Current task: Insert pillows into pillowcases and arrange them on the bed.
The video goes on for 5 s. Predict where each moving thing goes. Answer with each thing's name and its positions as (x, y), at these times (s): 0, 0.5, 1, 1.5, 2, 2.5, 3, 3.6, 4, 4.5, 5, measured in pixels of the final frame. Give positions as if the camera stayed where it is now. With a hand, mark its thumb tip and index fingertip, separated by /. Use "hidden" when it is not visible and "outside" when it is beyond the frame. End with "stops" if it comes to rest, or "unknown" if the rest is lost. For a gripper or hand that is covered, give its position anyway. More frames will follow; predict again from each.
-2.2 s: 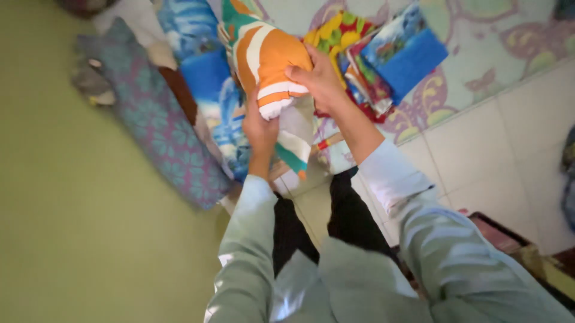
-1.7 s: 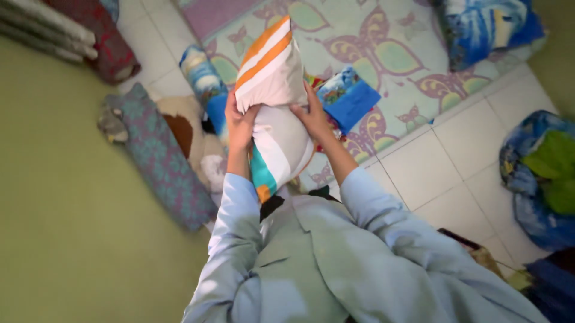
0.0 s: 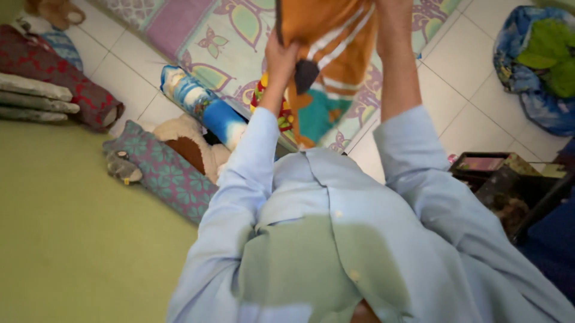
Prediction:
orange, white and teal pillowcase: (331, 58) (318, 74) (329, 73) (306, 83) (318, 80) (305, 89) (315, 86) (304, 131) (338, 35) (356, 107) (337, 141)
grey and red floral pillow: hidden hidden (314, 46) (303, 44) (304, 84) (305, 123) (309, 123) (322, 87) (322, 76) (321, 57) (306, 92)
left hand: (297, 40)/(287, 22) (325, 30)/(321, 1) (304, 33)/(304, 26) (295, 32)/(289, 34) (310, 72)/(304, 44) (322, 80)/(322, 52) (311, 84)/(304, 75) (317, 54)/(304, 59) (287, 54)/(273, 47) (333, 86)/(327, 73) (368, 46)/(361, 41)
right hand: outside (348, 47)/(363, 25) outside (344, 68)/(365, 57) (323, 19)/(333, 10) (324, 89)/(347, 47) (326, 83)/(329, 71) (342, 68)/(353, 51) (384, 56)/(378, 56) (371, 43)/(366, 52) (376, 62)/(368, 54)

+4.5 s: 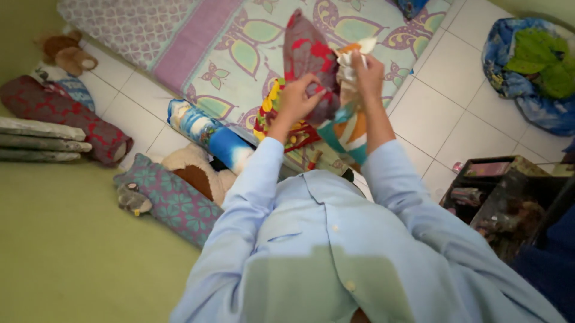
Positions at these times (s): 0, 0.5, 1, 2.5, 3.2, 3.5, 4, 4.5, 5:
orange, white and teal pillowcase: (350, 112) (337, 146) (293, 101) (292, 129) (286, 112) (287, 127) (294, 120) (310, 116) (270, 108)
grey and red floral pillow: (310, 70) (300, 102) (285, 55) (339, 94) (334, 90) (338, 99) (361, 78) (371, 70) (346, 62)
left hand: (324, 94)/(317, 84) (348, 52)/(342, 48) (346, 69)/(337, 39) (305, 71)/(302, 50) (301, 69)/(295, 45) (300, 77)/(295, 49) (278, 93)/(274, 74) (328, 69)/(325, 42) (318, 68)/(306, 43)
right hand: (355, 53)/(352, 62) (362, 68)/(354, 62) (344, 59)/(348, 46) (309, 69)/(314, 38) (306, 71)/(313, 52) (309, 72)/(313, 54) (398, 30)/(404, 13) (351, 40)/(370, 24) (367, 50)/(372, 34)

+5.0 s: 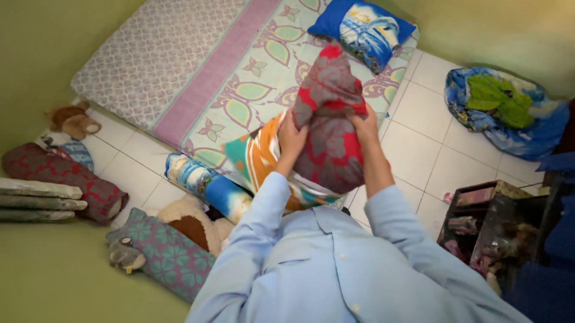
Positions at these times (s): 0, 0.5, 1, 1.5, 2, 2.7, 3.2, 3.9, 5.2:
orange, white and teal pillowcase: (265, 161) (298, 123) (302, 164) (306, 167) (286, 163) (298, 171) (362, 146) (307, 167) (320, 122)
grey and red floral pillow: (331, 121) (339, 96) (339, 95) (361, 94) (357, 84) (321, 85) (288, 80) (250, 129) (308, 190)
left hand: (307, 127)/(295, 107) (315, 152)/(303, 118) (316, 105)/(307, 84) (296, 148)/(295, 121) (324, 136)/(313, 99) (298, 124)/(289, 106) (312, 132)/(310, 92) (281, 118)/(281, 110) (297, 106)/(292, 104)
right hand: (347, 112)/(350, 99) (344, 86)/(337, 82) (327, 116)/(345, 97) (353, 95)/(350, 87) (342, 101)/(349, 86) (344, 118)/(347, 111) (316, 120)/(319, 108) (313, 146)/(325, 117) (310, 144)/(311, 139)

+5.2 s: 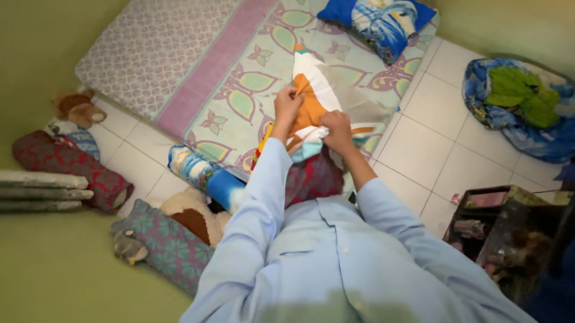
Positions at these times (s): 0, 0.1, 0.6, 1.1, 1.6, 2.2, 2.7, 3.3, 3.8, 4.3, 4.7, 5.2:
orange, white and teal pillowcase: (328, 108) (311, 105) (328, 94) (325, 108) (322, 86) (329, 92) (327, 98) (322, 98) (314, 90) (304, 89) (294, 88) (310, 114)
grey and red floral pillow: (314, 178) (309, 176) hidden hidden hidden hidden hidden hidden (361, 126) (355, 115) hidden hidden
left hand: (303, 91)/(299, 89) (307, 91)/(304, 90) (299, 103)/(295, 102) (268, 98)/(271, 96) (262, 76)/(269, 75) (283, 71)/(284, 69) (281, 74)/(284, 72) (302, 82)/(295, 73) (325, 80)/(309, 63) (313, 53)/(299, 44) (289, 49)/(294, 45) (294, 136)/(256, 135)
right hand: (318, 130)/(319, 126) (324, 129)/(328, 125) (381, 55)/(377, 59) (367, 49)/(357, 54) (366, 39)/(361, 42) (358, 0)/(351, 2) (345, 68)/(341, 67) (339, 73)/(332, 50) (335, 61)/(327, 57) (353, 90)/(352, 83) (329, 97)/(331, 68) (338, 71)/(332, 70)

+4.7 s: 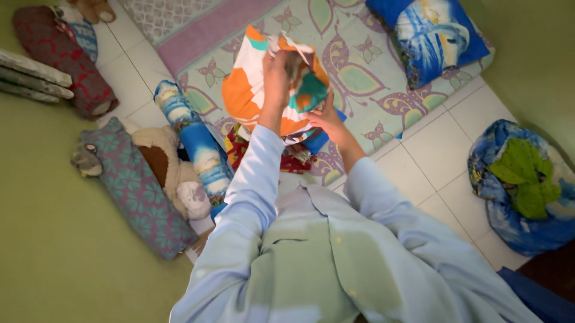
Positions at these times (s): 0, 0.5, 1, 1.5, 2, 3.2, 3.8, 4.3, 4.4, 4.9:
orange, white and teal pillowcase: (274, 88) (287, 119) (294, 122) (320, 100) (304, 88) (335, 97) (374, 141) (401, 145) (411, 152) (454, 155)
left hand: (280, 48)/(288, 45) (261, 132)/(225, 114) (284, 122)/(281, 117) (304, 89)/(302, 76) (276, 64)/(282, 61) (315, 86)/(315, 64) (393, 104)/(399, 95) (466, 150)/(482, 142) (472, 142)/(486, 131) (499, 143)/(529, 134)
right hand: (307, 112)/(324, 84) (331, 88)/(328, 84) (318, 92)/(317, 84) (317, 75)/(320, 61) (288, 68)/(316, 28) (368, 103)/(394, 88) (440, 141)/(447, 132) (461, 152)/(467, 143) (473, 151)/(483, 141) (519, 158)/(525, 147)

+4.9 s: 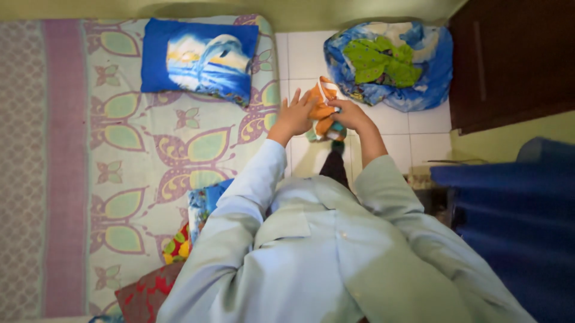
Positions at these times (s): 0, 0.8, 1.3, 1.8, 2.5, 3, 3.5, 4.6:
orange, white and teal pillowcase: (324, 109) (399, 40) (385, 56) (385, 56) (385, 56) (385, 56) (385, 56) hidden
left hand: (309, 123)/(316, 97) (359, 57)/(370, 26) (330, 72)/(319, 42) (317, 149)/(295, 133) (313, 254)/(284, 251) (265, 283)/(241, 280) outside outside
right hand: (331, 117)/(327, 104) (396, 38)/(403, 14) (343, 47)/(334, 31) (314, 124)/(297, 118) (298, 222)/(283, 220) (255, 252)/(243, 250) (229, 289)/(220, 283) (242, 302)/(231, 294)

